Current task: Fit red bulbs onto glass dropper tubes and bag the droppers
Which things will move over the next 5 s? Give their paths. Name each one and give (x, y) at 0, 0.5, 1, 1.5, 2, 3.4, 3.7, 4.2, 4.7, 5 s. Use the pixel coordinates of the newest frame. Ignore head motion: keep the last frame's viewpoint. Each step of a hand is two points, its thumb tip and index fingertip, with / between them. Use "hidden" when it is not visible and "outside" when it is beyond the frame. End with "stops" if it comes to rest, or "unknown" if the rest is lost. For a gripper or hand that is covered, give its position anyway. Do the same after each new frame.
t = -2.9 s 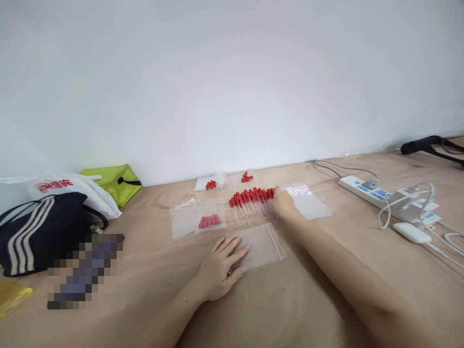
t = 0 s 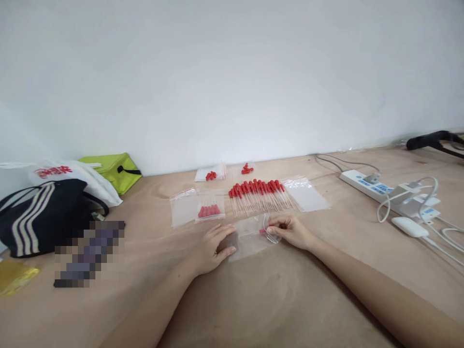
glass dropper with red bulb: hidden hidden hidden (281, 196) (278, 215) (254, 235) stops
glass dropper with red bulb: hidden hidden hidden hidden hidden hidden hidden (274, 187) (286, 212) (284, 212)
left hand: (232, 248)/(236, 229) (233, 247)/(241, 236) (234, 248)/(241, 237) (234, 248)/(241, 236) (234, 247)/(239, 226) (234, 248)/(242, 234) stops
right hand: (268, 230)/(267, 231) (274, 215)/(275, 216) (267, 195)/(266, 193) (278, 201)/(284, 182) (278, 211)/(281, 210) (272, 213)/(274, 215) (267, 195)/(265, 190) (273, 195)/(278, 177) (283, 209)/(293, 199) (284, 209)/(291, 203)

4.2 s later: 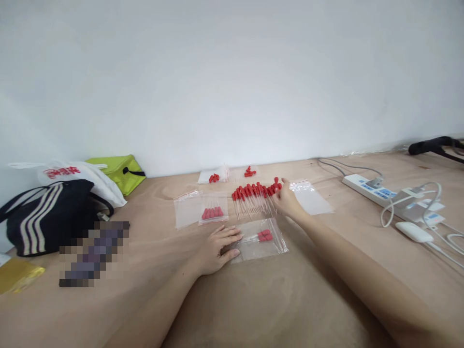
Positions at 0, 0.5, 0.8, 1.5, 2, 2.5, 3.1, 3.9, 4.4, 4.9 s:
glass dropper with red bulb: (277, 189) (290, 215) (288, 215) (268, 228) (260, 229) (257, 231) stops
glass dropper with red bulb: hidden hidden hidden hidden hidden hidden (292, 206) (291, 215) (278, 227) (270, 228)
right hand: (277, 197)/(281, 180) (286, 212)/(296, 202) (287, 212)/(294, 206) (271, 230)/(272, 229) (273, 226)/(269, 230) (272, 200)/(270, 198) (286, 211)/(294, 190) (287, 211)/(297, 208) (282, 217)/(282, 220) (281, 228)/(282, 218)

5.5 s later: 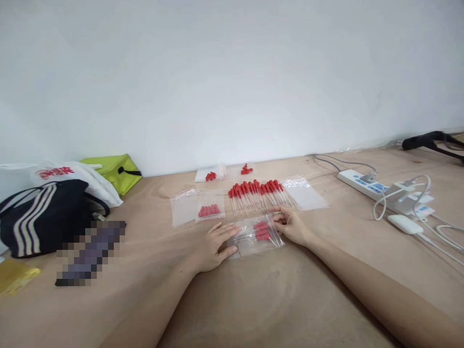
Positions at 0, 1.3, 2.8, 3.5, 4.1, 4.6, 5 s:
clear zip bag: (256, 236) (256, 234) (254, 232) (252, 234) (255, 241) (258, 232) (241, 239)
glass dropper with red bulb: hidden (275, 190) (274, 231) (261, 238) (257, 246) hidden hidden
left hand: (235, 248)/(243, 229) (233, 248)/(246, 241) unknown
right hand: (268, 226)/(268, 214) (275, 194)/(274, 185) (278, 231)/(281, 228) (269, 239)/(276, 239) (266, 230)/(274, 227) (272, 217)/(267, 219) (260, 236)/(264, 235)

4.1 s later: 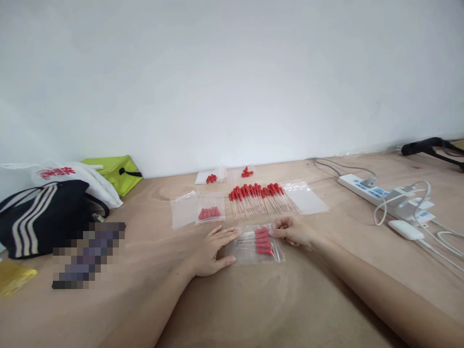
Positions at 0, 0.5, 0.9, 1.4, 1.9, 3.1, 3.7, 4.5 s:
clear zip bag: (256, 245) (259, 236) (242, 242) (211, 207) stops
clear zip bag: (184, 211) (184, 211) (184, 211) (184, 211) (186, 208) (245, 248) stops
glass dropper with red bulb: hidden hidden hidden hidden hidden hidden (282, 196) (282, 219)
left hand: (235, 259)/(244, 233) (228, 235)/(227, 228) (238, 236)/(241, 229) (217, 202)/(211, 188) (186, 201)/(175, 198) (245, 270)/(253, 252) (246, 272)/(252, 249) (239, 260)/(245, 243)
right hand: (267, 233)/(275, 231) (273, 221)/(268, 223) (260, 239)/(265, 239) (263, 240)/(265, 248) (262, 244)/(264, 251) (282, 205)/(283, 207) (281, 193)/(282, 197) (276, 220)/(285, 203)

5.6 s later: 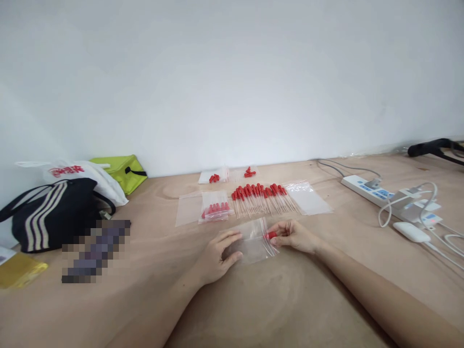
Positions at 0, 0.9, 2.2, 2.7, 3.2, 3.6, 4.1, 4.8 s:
glass dropper with red bulb: (265, 238) (255, 241) (257, 242) stops
glass dropper with red bulb: hidden hidden hidden hidden hidden (287, 198) (289, 193) (288, 217)
left hand: (240, 254)/(244, 237) (239, 253)/(250, 242) (238, 257)/(244, 238) (233, 254)/(239, 241) (232, 251)/(246, 244) stops
right hand: (271, 243)/(268, 237) (260, 249)/(256, 244) (268, 246)/(270, 244) (268, 241)/(265, 244) (287, 210)/(287, 212) (286, 199)/(286, 196) (288, 194)/(290, 185) (286, 215)/(292, 211)

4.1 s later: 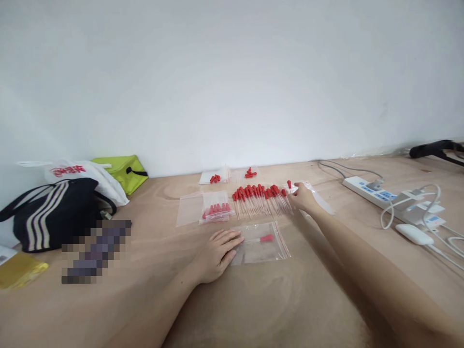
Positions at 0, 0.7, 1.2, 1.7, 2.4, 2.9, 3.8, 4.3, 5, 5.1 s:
glass dropper with red bulb: (291, 193) (290, 219) (272, 229) (267, 232) (259, 242) stops
glass dropper with red bulb: hidden hidden hidden hidden hidden (288, 200) (295, 215) (269, 232) (264, 235) (263, 236)
left hand: (234, 252)/(245, 241) (233, 251)/(246, 243) (234, 251)/(245, 241) (233, 251)/(243, 231) (233, 251)/(243, 231) (235, 253)/(242, 243) (234, 253)/(241, 238) stops
right hand: (289, 195)/(292, 186) (288, 216)/(293, 212) (273, 228)/(275, 225) (274, 226)/(275, 223) (271, 237)/(275, 244) (290, 203)/(289, 200) (289, 213)/(301, 203) (274, 230)/(276, 228) (275, 231)/(275, 226) (274, 230)/(275, 225)

